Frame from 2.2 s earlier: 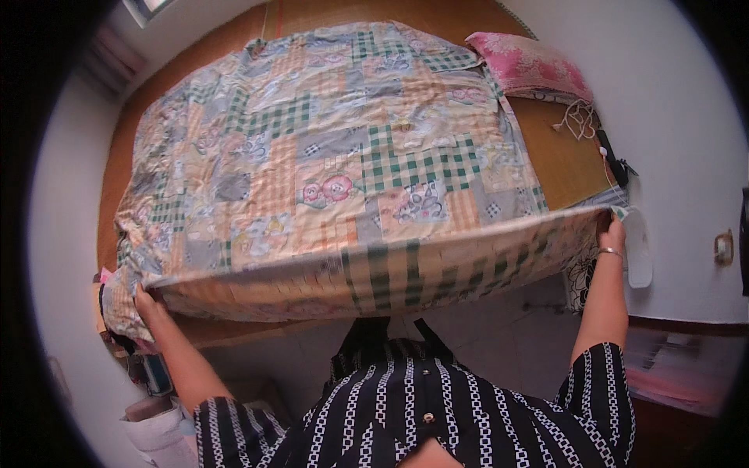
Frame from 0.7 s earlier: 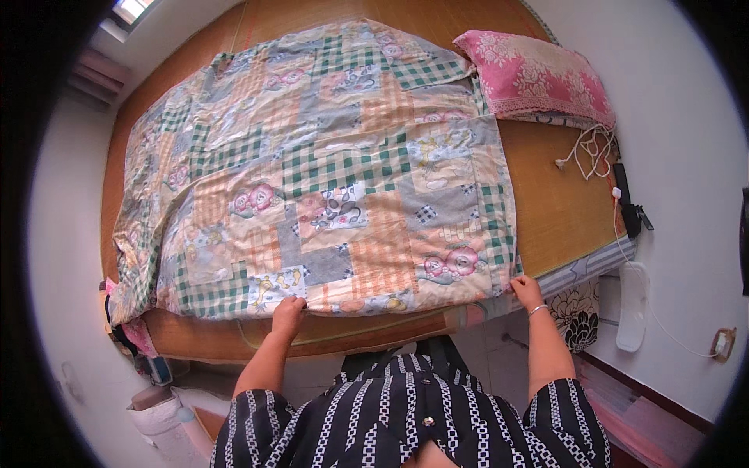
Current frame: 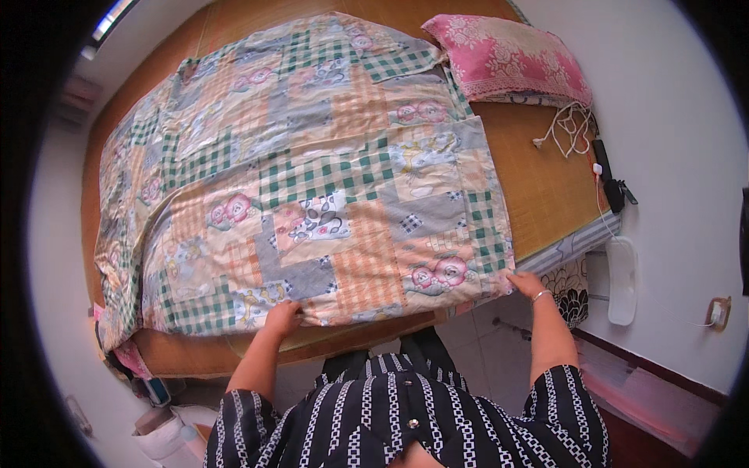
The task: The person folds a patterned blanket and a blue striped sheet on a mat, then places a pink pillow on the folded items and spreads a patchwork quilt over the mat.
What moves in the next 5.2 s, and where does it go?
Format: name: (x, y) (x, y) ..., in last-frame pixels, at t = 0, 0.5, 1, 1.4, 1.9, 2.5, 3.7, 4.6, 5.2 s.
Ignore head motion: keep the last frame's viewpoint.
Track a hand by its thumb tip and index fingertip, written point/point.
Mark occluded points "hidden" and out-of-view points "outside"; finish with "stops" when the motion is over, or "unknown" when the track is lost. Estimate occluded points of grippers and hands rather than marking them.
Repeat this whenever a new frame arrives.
patchwork patterned blanket: (298, 170) (281, 181) (281, 181) (281, 181) (237, 164) (212, 181) (215, 195) (197, 219) (212, 209)
left hand: (299, 316)/(300, 310) (312, 174)/(316, 176) (317, 163)/(326, 167) (314, 175)/(320, 176) (139, 329)/(140, 328) (109, 329)/(110, 325) (99, 258)/(100, 253) (95, 294)/(96, 292) (106, 293)/(105, 289)
right hand: (511, 274)/(514, 283) (485, 146)/(483, 146) (394, 77)/(392, 82) (362, 283)/(355, 264) (211, 304)/(207, 297) (116, 320)/(114, 317) (103, 265)/(104, 261) (88, 220)/(89, 216) (127, 277)/(130, 272)

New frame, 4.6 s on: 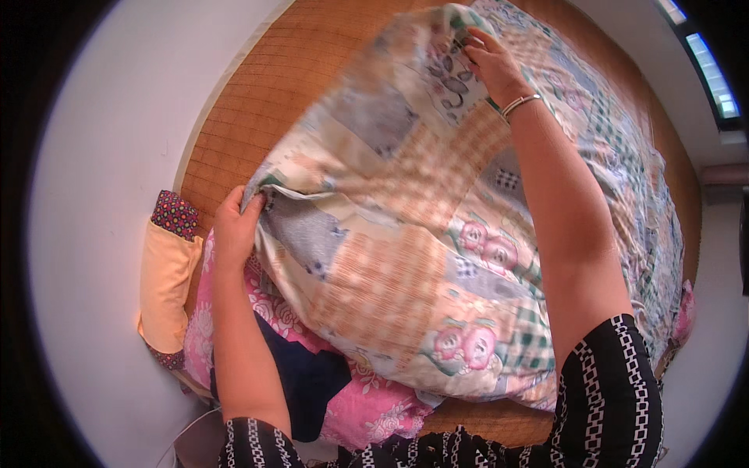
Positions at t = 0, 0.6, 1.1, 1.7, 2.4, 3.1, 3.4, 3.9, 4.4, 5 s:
patchwork patterned blanket: (468, 211) (505, 226) (513, 229) (505, 175) (530, 209) (540, 230) (522, 215) (520, 220) (543, 241) (532, 242)
left hand: (263, 207)/(263, 199) (285, 218)/(285, 203) (229, 224)/(226, 212) (316, 1)/(306, 1) (280, 173)/(275, 180) (141, 111)/(148, 114) (155, 112)/(157, 138) (133, 128)/(140, 133) (564, 166)/(562, 150) (585, 361)/(588, 341)
right hand: (464, 54)/(459, 48) (531, 316)/(536, 310) (569, 324)/(569, 318) (649, 180)/(650, 176) (510, 361)/(523, 345) (548, 401)/(552, 396) (579, 392)/(578, 386) (590, 370)/(588, 365) (638, 330)/(639, 325) (645, 292)/(646, 284)

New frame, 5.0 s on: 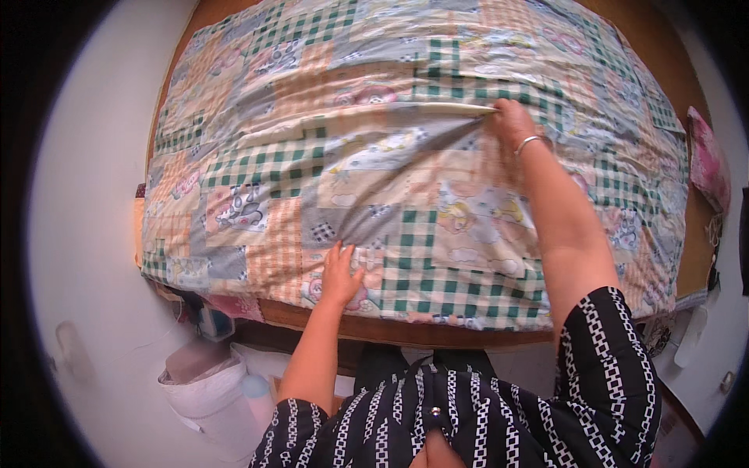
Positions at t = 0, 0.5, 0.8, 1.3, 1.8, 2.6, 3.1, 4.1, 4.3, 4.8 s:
patchwork patterned blanket: (392, 146) (457, 122) (457, 122) (581, 171) (616, 173) (599, 138) (690, 159) (639, 224) (668, 226) (566, 214)
left hand: (359, 269)/(349, 247) (462, 290)/(461, 265) (553, 267)/(554, 253) (631, 264)/(632, 254) (627, 182)/(626, 166) (623, 152)/(622, 155) (616, 148)/(619, 149) (451, 95)/(454, 97) (432, 161)/(423, 138) (422, 274)/(422, 270)
right hand: (486, 119)/(488, 105) (601, 264)/(603, 255) (656, 286)/(658, 285) (659, 307)/(658, 311) (681, 204)/(682, 196) (659, 126)/(650, 125) (723, 186)/(721, 175) (738, 213)/(735, 206) unknown

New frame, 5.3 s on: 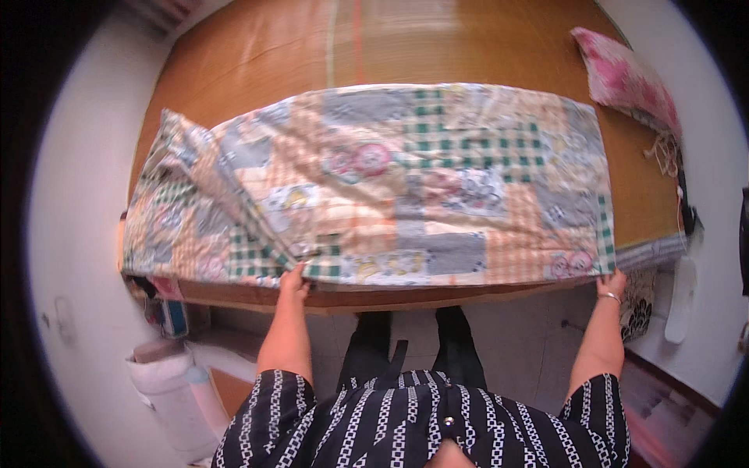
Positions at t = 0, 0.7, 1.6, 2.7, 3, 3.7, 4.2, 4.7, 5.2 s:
patchwork patterned blanket: (374, 187) (222, 207) (192, 184) (156, 190) (191, 207) (170, 214) (186, 212) (178, 209) (170, 209)
left hand: (308, 258)/(307, 258) (209, 263)/(213, 262) (151, 165)/(153, 165) (103, 195)/(106, 190) (134, 247)/(137, 246) (121, 250)/(124, 247) (129, 256)/(130, 255) (127, 256)/(133, 254) (128, 262)/(130, 260)
right hand: (624, 272)/(624, 269) (249, 207)/(248, 193) (234, 195)/(238, 196) (203, 213)/(205, 206) (222, 240)/(221, 238) (205, 259)/(202, 259) (226, 267)/(222, 270) (250, 261)/(258, 258) (143, 171)/(145, 167)

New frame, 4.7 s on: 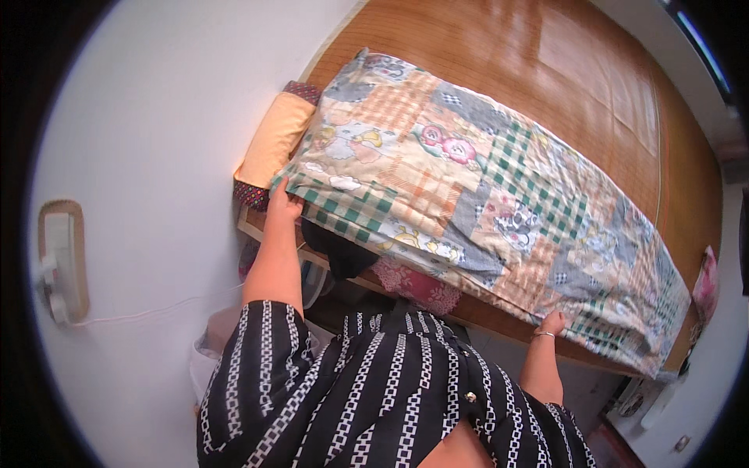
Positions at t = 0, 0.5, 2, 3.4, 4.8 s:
patchwork patterned blanket: (491, 199) (427, 163) (415, 158) (562, 251) (554, 262)
left hand: (286, 176)/(293, 177) (281, 187)/(282, 183) (298, 166)/(302, 167) (496, 230)/(493, 214) (450, 145)/(453, 146)
right hand: (554, 310)/(557, 309) (510, 121)/(508, 116) (382, 163)/(390, 145) (521, 270)/(526, 264) (599, 342)/(600, 344)

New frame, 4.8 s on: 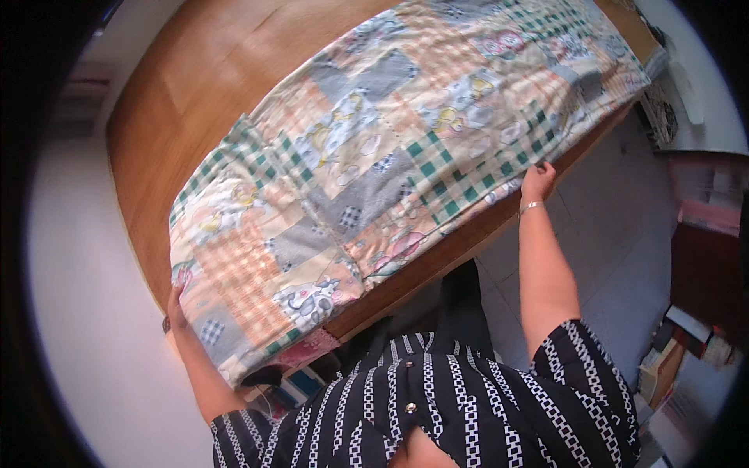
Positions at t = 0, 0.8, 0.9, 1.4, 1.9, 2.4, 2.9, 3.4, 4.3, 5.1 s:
patchwork patterned blanket: (380, 175) (515, 86) (515, 86) (478, 84) (511, 82) (560, 59) (572, 52) (577, 53) (579, 51) (540, 61)
left hand: (181, 281)/(189, 272) (491, 128)/(481, 122) (418, 158)/(406, 150) (357, 220)/(347, 223) (382, 185)/(364, 177) (568, 127)/(566, 118) (581, 129)/(578, 126) (578, 130)/(575, 128) (580, 130)/(579, 128) (604, 93)/(598, 75)
right hand: (531, 163)/(539, 161) (447, 272)/(433, 264) (485, 240)/(474, 234) (515, 132)/(512, 134) (564, 112)/(562, 117) (644, 78)/(649, 81) (640, 71)/(641, 76) (645, 67)/(646, 71) (649, 72)/(652, 77) (649, 73)/(646, 73)

